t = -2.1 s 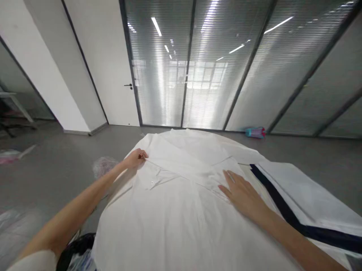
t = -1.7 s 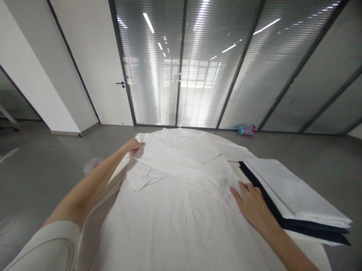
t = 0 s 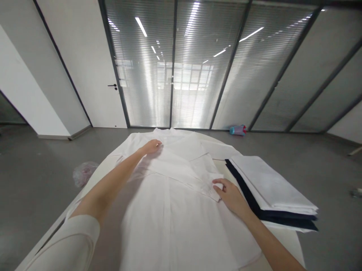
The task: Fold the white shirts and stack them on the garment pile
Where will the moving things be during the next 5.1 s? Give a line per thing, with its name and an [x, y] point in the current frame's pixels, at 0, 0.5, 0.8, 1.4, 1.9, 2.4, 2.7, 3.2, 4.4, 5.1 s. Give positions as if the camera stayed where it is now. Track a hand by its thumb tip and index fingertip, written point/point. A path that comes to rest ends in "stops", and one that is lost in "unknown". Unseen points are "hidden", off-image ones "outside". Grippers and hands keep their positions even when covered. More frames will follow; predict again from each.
white button-up shirt: [170, 196] [168, 192] [168, 193] [169, 195] [166, 194] [166, 191] [167, 192] [167, 187] [165, 194] [165, 196]
left hand: [158, 146]/[162, 145] [159, 145]/[160, 145] [173, 151]/[174, 150] [146, 149]/[146, 143] [149, 149]/[148, 144] [169, 163]/[172, 155] [145, 146]/[142, 141] [145, 140]/[140, 136] [142, 173]/[145, 161] [123, 182]/[128, 180]
right hand: [215, 185]/[212, 183] [218, 183]/[215, 179] [219, 185]/[216, 181] [178, 170]/[181, 159] [182, 180]/[187, 166] [181, 180]/[186, 166] unknown

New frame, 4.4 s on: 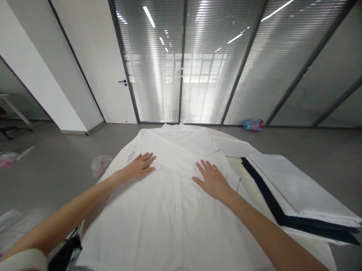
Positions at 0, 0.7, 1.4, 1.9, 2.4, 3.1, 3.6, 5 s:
white button-up shirt: [176, 191] [177, 193] [177, 196] [175, 194] [176, 187] [177, 182] stops
left hand: [154, 169]/[156, 157] [136, 177]/[140, 176] [170, 207]/[181, 193] [176, 210]/[188, 194] unknown

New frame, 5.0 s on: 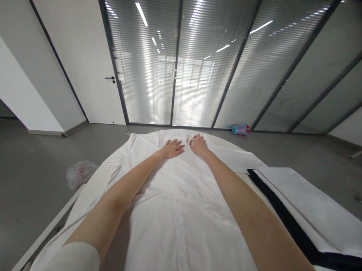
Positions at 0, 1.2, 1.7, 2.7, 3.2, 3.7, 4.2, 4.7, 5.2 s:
white button-up shirt: [175, 200] [174, 200] [174, 199] [176, 201] [176, 218] [178, 228] [176, 224] [167, 218] [158, 218]
left hand: [183, 150]/[186, 146] [159, 141]/[156, 135] [161, 139]/[159, 135] [166, 142]/[166, 138] [280, 270]/[295, 270] outside outside outside outside
right hand: [190, 144]/[190, 144] [179, 145]/[180, 139] [179, 145]/[180, 139] [182, 142]/[184, 137] [227, 148]/[225, 147] [235, 153]/[233, 152] [223, 151]/[226, 150] [204, 143]/[206, 142] [188, 141]/[194, 138]

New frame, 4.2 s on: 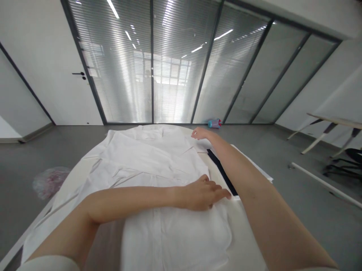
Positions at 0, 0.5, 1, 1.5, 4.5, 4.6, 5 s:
white button-up shirt: [153, 193] [145, 190] [138, 191] [137, 190] hidden [157, 191] [154, 193]
left hand: [211, 201]/[226, 201] [183, 230]/[177, 230] [179, 247]/[175, 242] [173, 257]/[168, 250] [200, 225]/[208, 221] [178, 198]/[184, 196] [117, 186]/[123, 177]
right hand: [190, 138]/[192, 137] [176, 133]/[178, 133] [163, 132]/[169, 130] [152, 132]/[155, 133] unknown

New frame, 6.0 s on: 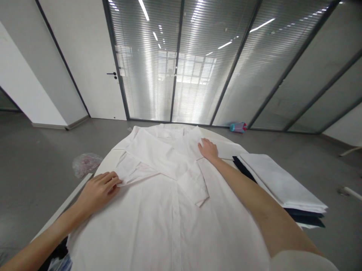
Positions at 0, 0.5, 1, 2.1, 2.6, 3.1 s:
left hand: [117, 182]/[120, 183] [117, 186]/[117, 188] [117, 189]/[119, 190] [168, 167]/[172, 161] [162, 151]/[160, 145] [199, 188]/[202, 174]
right hand: [200, 143]/[201, 139] [184, 138]/[190, 135] [188, 133]/[195, 131] [184, 171]/[179, 166] [233, 179]/[230, 182] unknown

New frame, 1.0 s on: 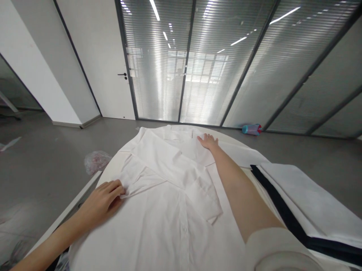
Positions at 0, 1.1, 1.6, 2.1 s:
white button-up shirt: [179, 196] [182, 203] [183, 202] hidden
left hand: [120, 196]/[123, 197] [175, 174]/[181, 168] [170, 155]/[168, 149] [211, 203]/[215, 186]
right hand: [198, 136]/[205, 134] [193, 180]/[188, 173] [252, 194]/[249, 198] unknown

